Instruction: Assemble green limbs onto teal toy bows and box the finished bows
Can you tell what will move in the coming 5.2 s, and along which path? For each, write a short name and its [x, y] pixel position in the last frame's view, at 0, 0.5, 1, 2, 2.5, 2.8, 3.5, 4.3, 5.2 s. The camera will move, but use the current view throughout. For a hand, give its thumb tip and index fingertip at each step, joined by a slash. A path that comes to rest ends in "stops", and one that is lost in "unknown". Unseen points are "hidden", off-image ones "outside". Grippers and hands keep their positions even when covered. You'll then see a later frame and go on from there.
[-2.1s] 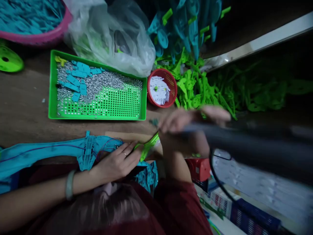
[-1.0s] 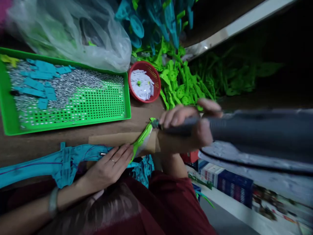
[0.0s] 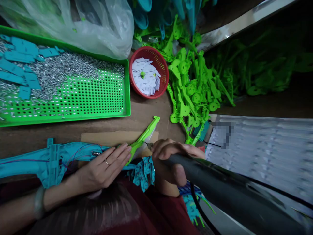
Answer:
grey electric screwdriver: [225, 193] hidden [151, 31] hidden [209, 2] [163, 8] hidden hidden [171, 22]
teal toy bow body with green limbs: [51, 163] [52, 164] [65, 158] [52, 165] [52, 165] [53, 159] [58, 158] [54, 161] [63, 159]
left hand: [119, 167]/[131, 156] [134, 171]/[140, 167] [116, 172]/[126, 157] [48, 94]/[59, 89] [78, 115]/[73, 97] [85, 184]/[94, 168] [124, 166]/[136, 153] stops

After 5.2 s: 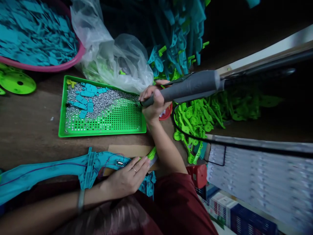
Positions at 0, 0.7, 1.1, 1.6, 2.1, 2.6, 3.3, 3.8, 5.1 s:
grey electric screwdriver: [182, 89] [229, 158] [219, 152] [216, 149] [229, 118] [226, 122] stops
teal toy bow body with green limbs: [89, 167] [81, 169] [82, 169] [83, 168] [99, 168] [100, 161] [101, 166] [103, 162] [104, 158]
left hand: [142, 177]/[150, 166] [139, 179]/[149, 169] [139, 179]/[150, 170] [140, 179]/[150, 170] [144, 186]/[152, 174] [111, 168]/[115, 167] [106, 171]/[110, 166] [102, 173]/[108, 167] [106, 180]/[109, 170]
right hand: [156, 90]/[155, 87] [204, 145]/[210, 140] [200, 142]/[202, 137] [193, 143]/[193, 136] [200, 128]/[206, 118] [109, 184]/[109, 175] [119, 188]/[105, 187] [125, 162]/[115, 161] [112, 158]/[111, 162]

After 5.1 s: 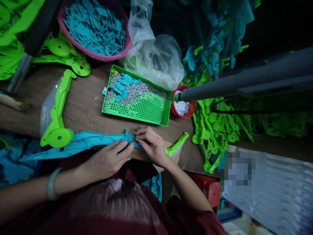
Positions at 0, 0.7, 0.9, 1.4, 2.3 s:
right hand: [137, 139]/[137, 143] [148, 146]/[147, 144] [147, 147]/[143, 144] [144, 147]/[142, 142] [136, 142]/[132, 141]

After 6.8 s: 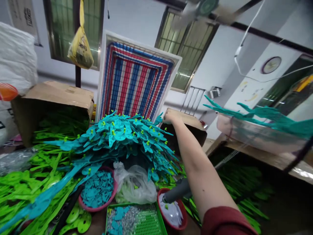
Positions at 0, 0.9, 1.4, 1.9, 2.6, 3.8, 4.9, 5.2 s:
teal bow cover shell: hidden hidden hidden [141, 110] [141, 101] hidden outside outside
right hand: [161, 122]/[163, 120] [142, 120]/[143, 116] [142, 120]/[142, 119] [142, 117]/[143, 116] [146, 106]/[147, 107] unknown

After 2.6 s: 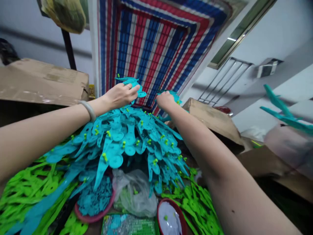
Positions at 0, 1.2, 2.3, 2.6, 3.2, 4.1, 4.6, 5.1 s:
teal bow cover shell: [151, 95] hidden outside outside outside outside outside outside

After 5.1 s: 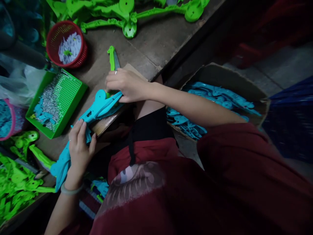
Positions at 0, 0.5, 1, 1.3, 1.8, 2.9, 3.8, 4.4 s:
grey electric screwdriver: [20, 50] [20, 50] [20, 50] [20, 50] [20, 50] [20, 50] outside [25, 62]
teal toy bow body with green limbs: [81, 134] [81, 132] [83, 128] [82, 129] [79, 132] [81, 140] [89, 139] [92, 136]
teal bow cover shell: [79, 131] [80, 129] [82, 124] [81, 126] [77, 129] [75, 137] [79, 140] [82, 138]
left hand: [95, 136]/[86, 122] [103, 134]/[92, 114] [114, 113]/[97, 94] [113, 112]/[97, 93] [112, 113]/[103, 97] [113, 117]/[111, 108] [85, 148]/[82, 138] [84, 146]/[87, 136]
right hand: [112, 96]/[110, 94] [115, 97]/[106, 83] [123, 107]/[121, 105] [115, 101]/[112, 104] [136, 100]/[132, 96] [117, 103]/[111, 99] outside [19, 112]/[17, 100]

